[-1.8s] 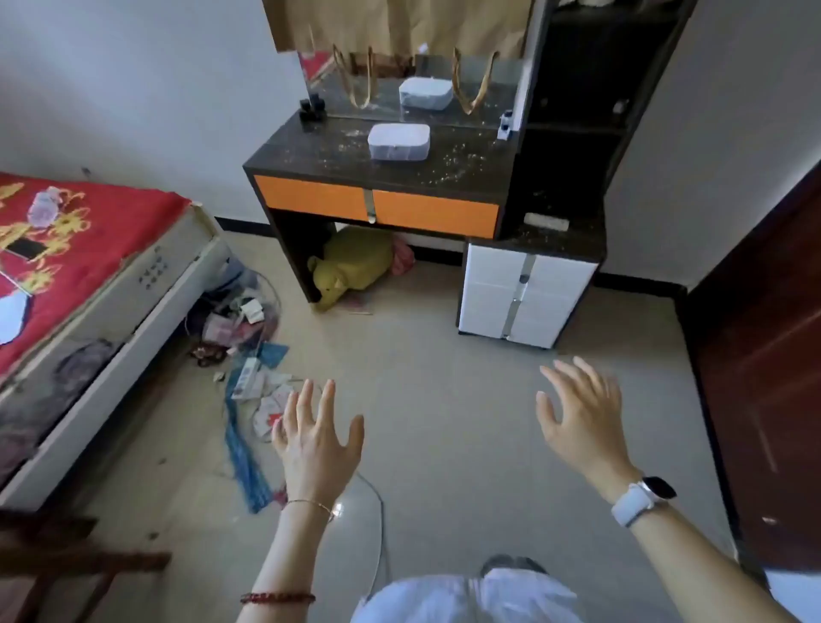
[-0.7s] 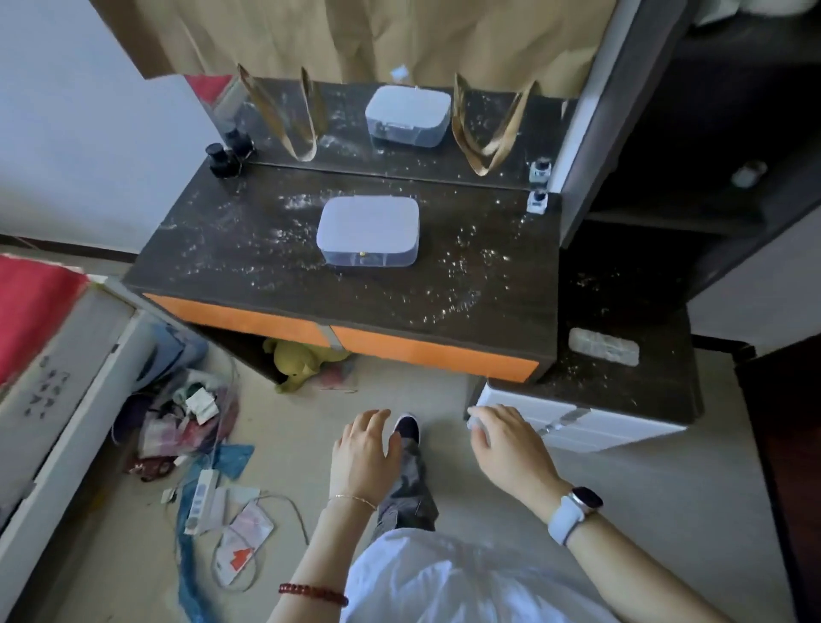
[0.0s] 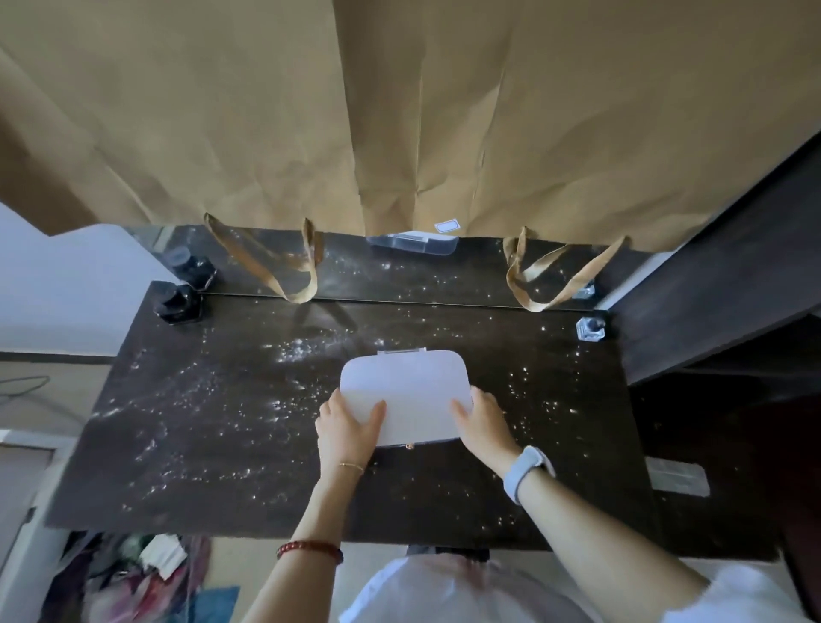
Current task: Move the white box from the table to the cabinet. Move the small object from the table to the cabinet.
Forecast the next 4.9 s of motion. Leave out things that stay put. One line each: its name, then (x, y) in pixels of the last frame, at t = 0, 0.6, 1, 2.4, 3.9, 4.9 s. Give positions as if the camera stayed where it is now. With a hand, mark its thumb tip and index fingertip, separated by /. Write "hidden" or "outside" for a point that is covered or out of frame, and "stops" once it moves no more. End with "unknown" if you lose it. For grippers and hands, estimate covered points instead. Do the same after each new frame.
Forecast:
white lidded box: (405, 397) (544, 408) (770, 461) (758, 321) (746, 315) (746, 315)
small clear bottle with black cap: (590, 329) (590, 329) (590, 329) (590, 329) (612, 463) (820, 367)
flat clear plastic case: (676, 477) (676, 477) (676, 477) (676, 477) (666, 473) outside
left hand: (379, 400)/(341, 393) (533, 415)/(482, 370) (807, 468)/(716, 401) (784, 408)/(737, 369) (621, 473)/(604, 447) outside
right hand: (452, 398)/(459, 399) (597, 444)/(619, 412) outside (819, 399)/outside (689, 508)/(680, 463) outside

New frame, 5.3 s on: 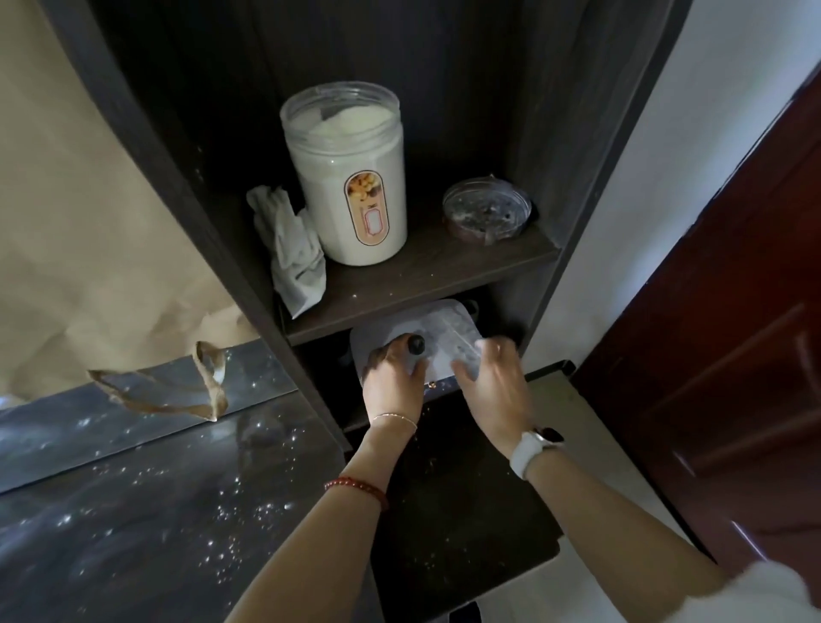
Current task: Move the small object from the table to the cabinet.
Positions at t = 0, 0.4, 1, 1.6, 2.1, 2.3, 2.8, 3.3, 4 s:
small clear bottle with black cap: (416, 349) (423, 338) (429, 332) stops
flat clear plastic case: (459, 346) (456, 336) (456, 329) stops
left hand: (422, 355)/(407, 331) (428, 345)/(409, 315) (387, 475)/(362, 438) outside outside outside outside outside outside
right hand: (455, 363)/(478, 348) (468, 388)/(462, 354) (449, 476)/(439, 435) outside outside outside outside outside outside

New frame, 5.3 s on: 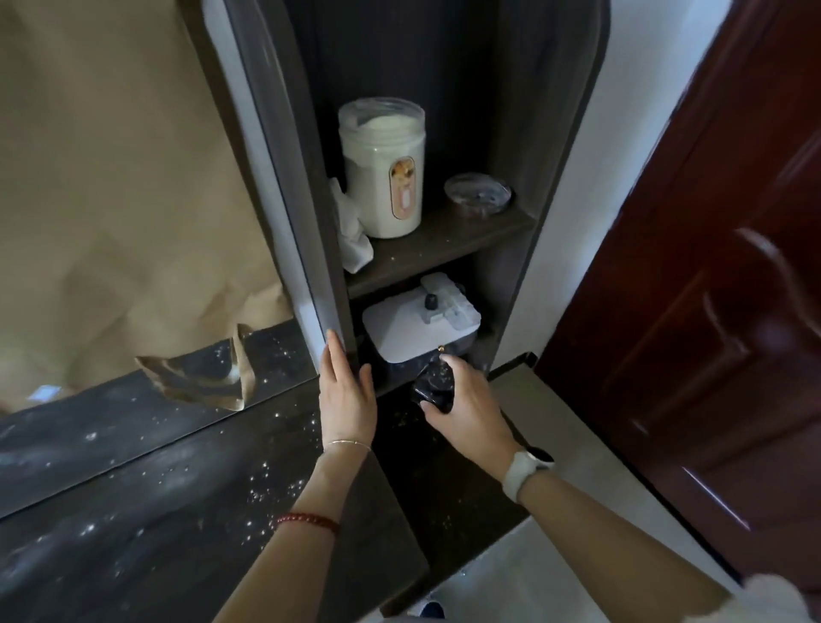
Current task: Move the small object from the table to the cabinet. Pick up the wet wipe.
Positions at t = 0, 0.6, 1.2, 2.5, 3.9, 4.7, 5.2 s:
squat black bottle: (435, 383) (400, 327) (392, 318) hidden hidden hidden hidden
left hand: (363, 366)/(328, 328) (357, 361)/(325, 325) (358, 361)/(325, 325) outside outside outside unknown
right hand: (423, 399)/(443, 350) (415, 351)/(395, 317) (429, 353)/(397, 321) outside outside unknown

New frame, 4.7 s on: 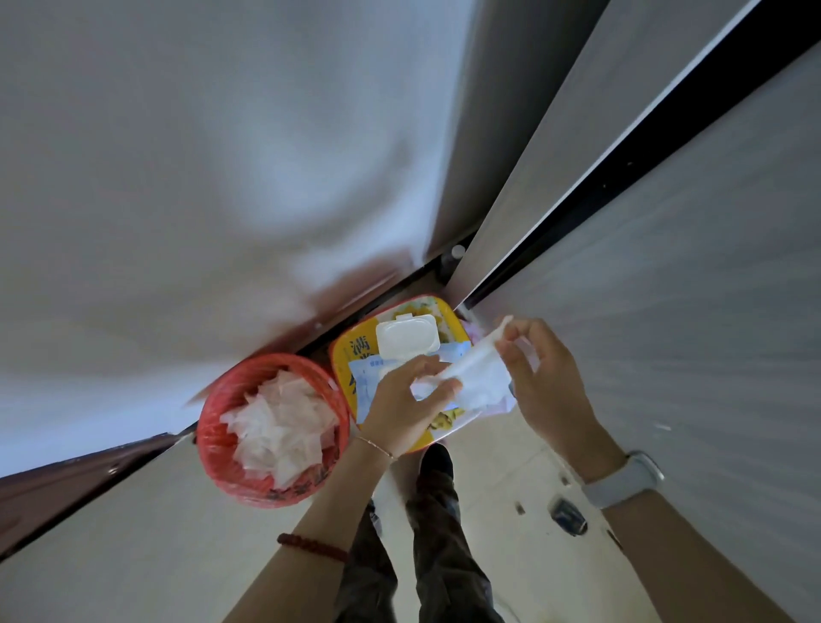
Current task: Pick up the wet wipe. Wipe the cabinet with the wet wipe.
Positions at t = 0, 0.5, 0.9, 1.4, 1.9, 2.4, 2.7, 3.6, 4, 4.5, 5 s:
white wet wipe: (477, 372) (408, 464) outside hidden hidden hidden hidden outside outside outside outside
left hand: (466, 378)/(450, 373) (365, 463)/(388, 425) outside unknown
right hand: (493, 339)/(498, 341) (418, 386)/(419, 321) outside unknown

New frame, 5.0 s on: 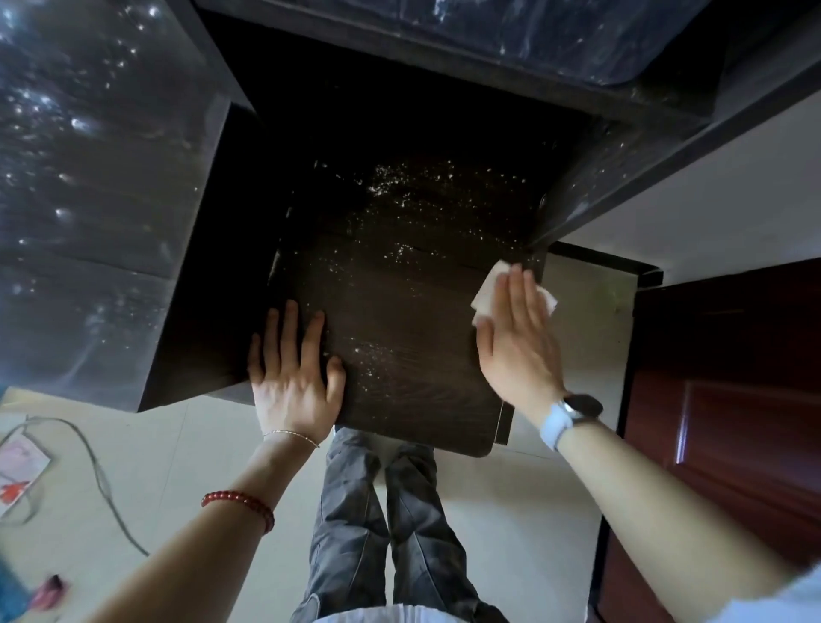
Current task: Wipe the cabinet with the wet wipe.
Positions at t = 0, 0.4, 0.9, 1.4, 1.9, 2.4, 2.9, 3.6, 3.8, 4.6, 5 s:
white wet wipe: (512, 295) (515, 282) (449, 303) (468, 230) (439, 286) (495, 221) (454, 230) (445, 154) (382, 240) (428, 160) (401, 132)
left hand: (332, 354)/(311, 313) (332, 355)/(312, 311) (331, 356)/(312, 311) (332, 336)/(314, 299) (352, 282)/(328, 244) (350, 283)/(328, 243) (348, 282)/(327, 244) (338, 289)/(323, 253) (331, 296)/(312, 258) stops
right hand: (484, 310)/(506, 269) (485, 288)/(534, 265) (427, 326)/(421, 279) (442, 246)/(454, 201) (414, 319)/(425, 276) (456, 233)/(506, 205) (431, 252)/(441, 211) (409, 173)/(420, 131) (372, 260)/(354, 216) (404, 174)/(407, 134) (364, 149)/(382, 104)

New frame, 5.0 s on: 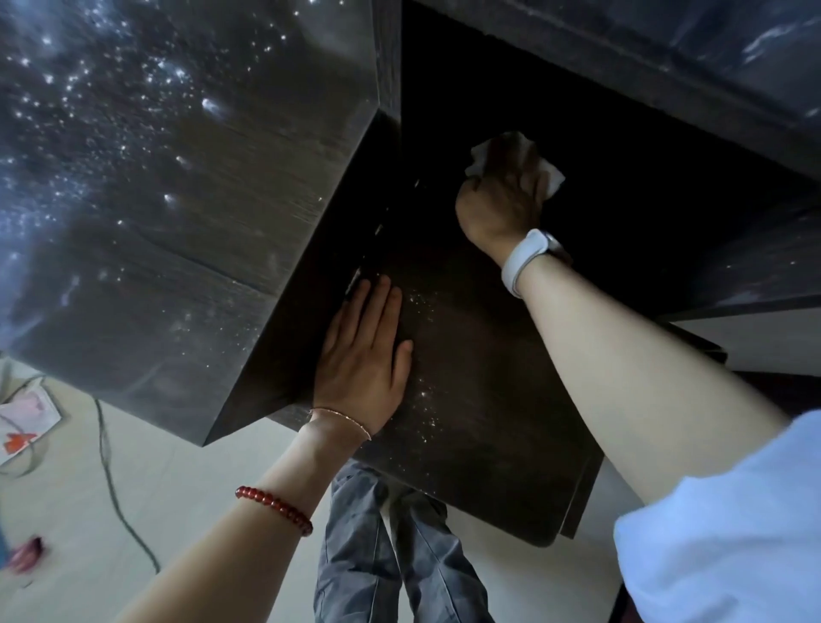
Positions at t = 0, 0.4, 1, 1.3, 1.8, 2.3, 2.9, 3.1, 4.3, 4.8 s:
white wet wipe: (513, 167) (465, 158) (419, 252) (416, 250) (379, 294) (357, 342) (399, 404) (466, 262) (440, 478) (474, 460)
left hand: (404, 334)/(388, 286) (404, 335)/(388, 287) (379, 385)/(362, 345) (359, 410)/(342, 369) (352, 421)/(344, 374) (319, 454)/(319, 408) (335, 465)/(320, 409) (336, 463)/(320, 408) (464, 521)/(469, 465) (487, 506)/(507, 455)
right hand: (470, 178)/(498, 134) (439, 176)/(448, 124) (407, 274)/(388, 221) (401, 283)/(400, 247) (371, 336)/(355, 285) (366, 386)/(337, 348) (398, 456)/(368, 414) (440, 291)/(433, 249) (526, 443)/(523, 394) (569, 480)/(589, 423)

